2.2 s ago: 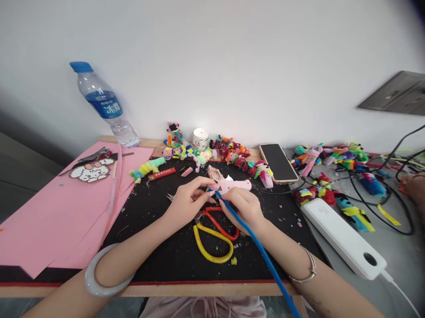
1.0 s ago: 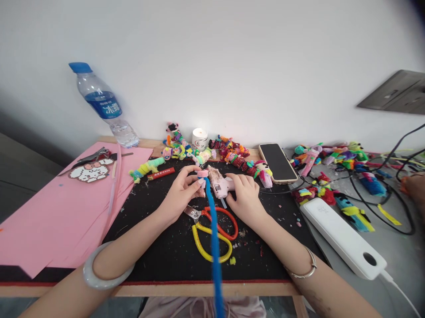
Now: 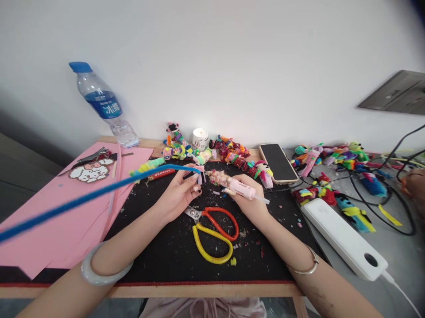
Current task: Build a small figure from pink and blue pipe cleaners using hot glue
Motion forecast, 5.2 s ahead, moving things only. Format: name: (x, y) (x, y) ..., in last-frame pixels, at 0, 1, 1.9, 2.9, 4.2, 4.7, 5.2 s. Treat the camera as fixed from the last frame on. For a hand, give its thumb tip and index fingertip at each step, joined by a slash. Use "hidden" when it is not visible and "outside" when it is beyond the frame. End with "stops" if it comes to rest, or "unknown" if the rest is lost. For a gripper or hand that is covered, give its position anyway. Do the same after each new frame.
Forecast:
pink hot glue gun: (232, 185) (231, 184) (233, 182) (232, 184) (224, 178) (227, 179) (227, 179)
small pink pipe cleaner figure: (200, 174) (201, 176) (200, 174) (200, 175) (202, 177) (213, 189) (211, 187)
long blue pipe cleaner: (106, 190) (109, 223) (106, 209) (110, 226) (207, 243) (242, 245) (280, 233)
left hand: (200, 177)/(197, 168) (201, 178)/(199, 168) (200, 176)/(197, 166) (201, 177)/(199, 168) (204, 179)/(202, 169) (212, 191)/(215, 182) (210, 189)/(211, 180)
right hand: (229, 189)/(229, 185) (227, 189)/(229, 189) (227, 187)/(230, 188) (227, 188)/(230, 190) (239, 191)/(235, 171) (218, 207)/(217, 192) (234, 191)/(229, 192)

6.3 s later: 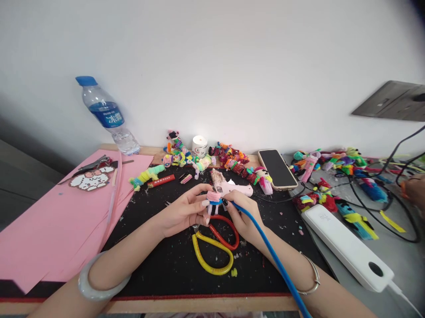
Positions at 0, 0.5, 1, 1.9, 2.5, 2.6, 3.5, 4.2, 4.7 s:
long blue pipe cleaner: (267, 243) (269, 243) (269, 240) (274, 240) (275, 240) (275, 240) (266, 241) (266, 242) (255, 246)

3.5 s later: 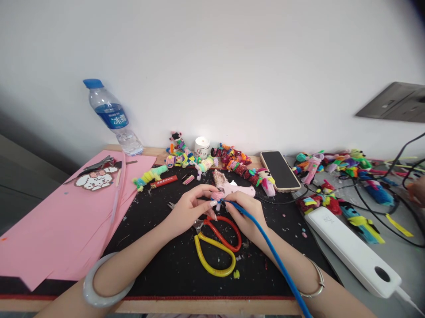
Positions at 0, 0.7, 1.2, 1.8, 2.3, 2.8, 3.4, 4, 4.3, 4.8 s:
small pink pipe cleaner figure: (218, 201) (217, 199) (216, 199) (217, 202) (212, 193) (205, 185) stops
long blue pipe cleaner: (269, 243) (269, 244) (258, 248) (233, 252) (184, 250) (157, 214) (162, 212) (163, 201) stops
left hand: (217, 202)/(219, 192) (215, 201)/(218, 192) (215, 202)/(217, 193) (214, 205)/(220, 195) (212, 195)/(212, 186) (208, 185)/(204, 178) (207, 186)/(203, 177) stops
right hand: (227, 203)/(223, 204) (226, 202)/(223, 201) (226, 204)/(223, 206) (224, 210)/(224, 215) (227, 208)/(221, 206) (236, 197)/(231, 183) (235, 197)/(233, 182) (234, 191)/(233, 186) (230, 195)/(236, 199) (230, 196)/(239, 200)

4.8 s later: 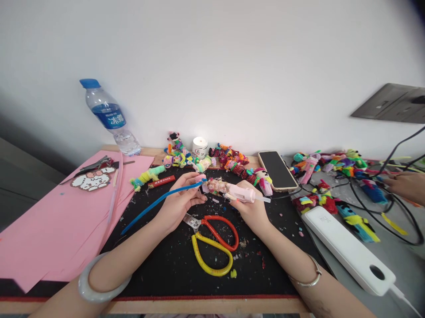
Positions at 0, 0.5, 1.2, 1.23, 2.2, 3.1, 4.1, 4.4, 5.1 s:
pink hot glue gun: (232, 191) (232, 191) (233, 190) (233, 190) (233, 188) (234, 187) (229, 186) (222, 191) (224, 190)
small pink pipe cleaner figure: (203, 183) (202, 183) (203, 184) (203, 184) (201, 182) (201, 182) (195, 177) (198, 180) (211, 194)
long blue pipe cleaner: (161, 200) (160, 201) (159, 203) (159, 203) (160, 199) (159, 198) (156, 201) (159, 214) (162, 231)
left hand: (201, 185)/(200, 176) (203, 185)/(201, 177) (204, 186)/(202, 177) (204, 186)/(201, 177) (201, 185)/(199, 176) (199, 184)/(199, 175) (195, 181)/(191, 170) (200, 181)/(196, 173) (207, 196)/(212, 187)
right hand: (227, 195)/(236, 200) (228, 196)/(236, 196) (228, 196)/(237, 196) (228, 196)/(237, 196) (231, 196)/(238, 194) (231, 194)/(239, 194) (229, 192)/(228, 185) (234, 201)/(228, 183) (215, 215)/(206, 210)

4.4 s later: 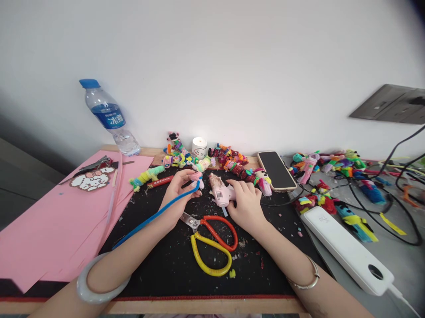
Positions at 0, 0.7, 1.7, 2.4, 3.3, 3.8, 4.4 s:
small pink pipe cleaner figure: (197, 180) (210, 194) (211, 199) stops
long blue pipe cleaner: (158, 214) (161, 231) (283, 243) (276, 243) (266, 244) (268, 246) (273, 244)
left hand: (199, 181)/(196, 173) (206, 196)/(211, 187) (211, 198)/(213, 191) (209, 199)/(212, 191) (209, 199)/(212, 190) (214, 206)/(214, 190) (214, 204)/(215, 190)
right hand: (233, 201)/(227, 183) (214, 215)/(205, 210) (231, 202)/(227, 199) (228, 201)/(224, 204) (225, 201)/(221, 203) stops

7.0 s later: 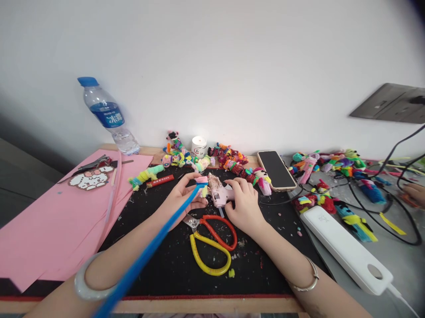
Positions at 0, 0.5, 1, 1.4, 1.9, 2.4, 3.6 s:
pink hot glue gun: (220, 192) (226, 186) (231, 191) (230, 192) (231, 191) (231, 189) (219, 190)
long blue pipe cleaner: (158, 240) (116, 200) (110, 199) (117, 196) (110, 200) (115, 190) (179, 244)
left hand: (203, 188)/(201, 177) (198, 184)/(197, 169) (197, 184)/(197, 169) (197, 185)/(198, 170) (198, 185)/(197, 170) (196, 184)/(196, 169) (201, 186)/(199, 174)
right hand: (233, 202)/(226, 183) (229, 193)/(228, 182) (224, 197)/(227, 196) (223, 197)/(227, 197) (224, 196)/(228, 197) (224, 195)/(229, 197) (231, 200)/(225, 181)

